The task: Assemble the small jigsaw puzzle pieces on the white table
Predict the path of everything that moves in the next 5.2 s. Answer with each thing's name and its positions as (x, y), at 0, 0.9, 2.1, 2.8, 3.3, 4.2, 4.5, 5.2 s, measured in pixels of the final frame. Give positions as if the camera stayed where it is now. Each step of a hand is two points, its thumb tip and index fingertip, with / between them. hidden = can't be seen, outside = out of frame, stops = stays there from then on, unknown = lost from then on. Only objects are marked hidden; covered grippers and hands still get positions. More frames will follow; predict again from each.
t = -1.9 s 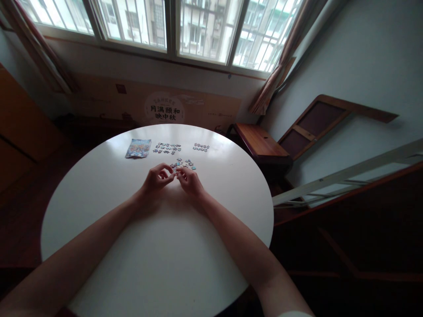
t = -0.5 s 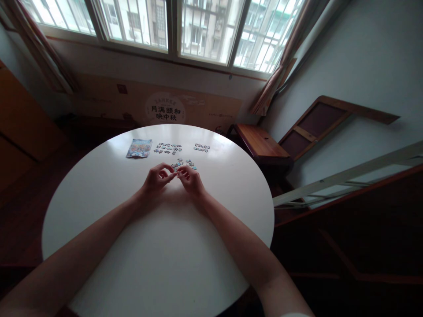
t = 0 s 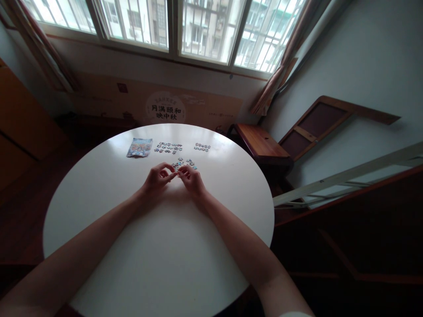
small jigsaw puzzle piece: (178, 172) (177, 170) (181, 153) stops
right hand: (178, 173)/(177, 171) (179, 172)/(179, 172) (182, 155)/(182, 155) (180, 157)/(179, 155) (194, 161)/(192, 158) (190, 175)/(188, 170) (183, 177)/(187, 175) (182, 178)/(188, 178)

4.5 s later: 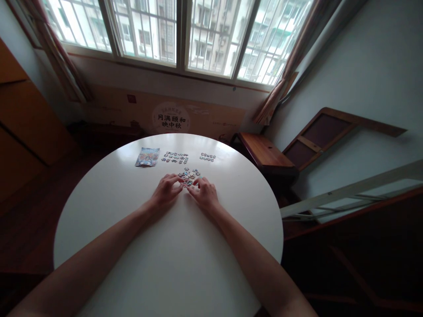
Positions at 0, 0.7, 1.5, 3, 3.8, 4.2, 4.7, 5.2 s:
right hand: (189, 188)/(193, 185) (188, 189)/(194, 188) (186, 188)/(188, 186) (187, 187)/(186, 182) (187, 188)/(186, 188) (193, 179)/(193, 179) (192, 181)/(192, 182) (190, 181)/(190, 182)

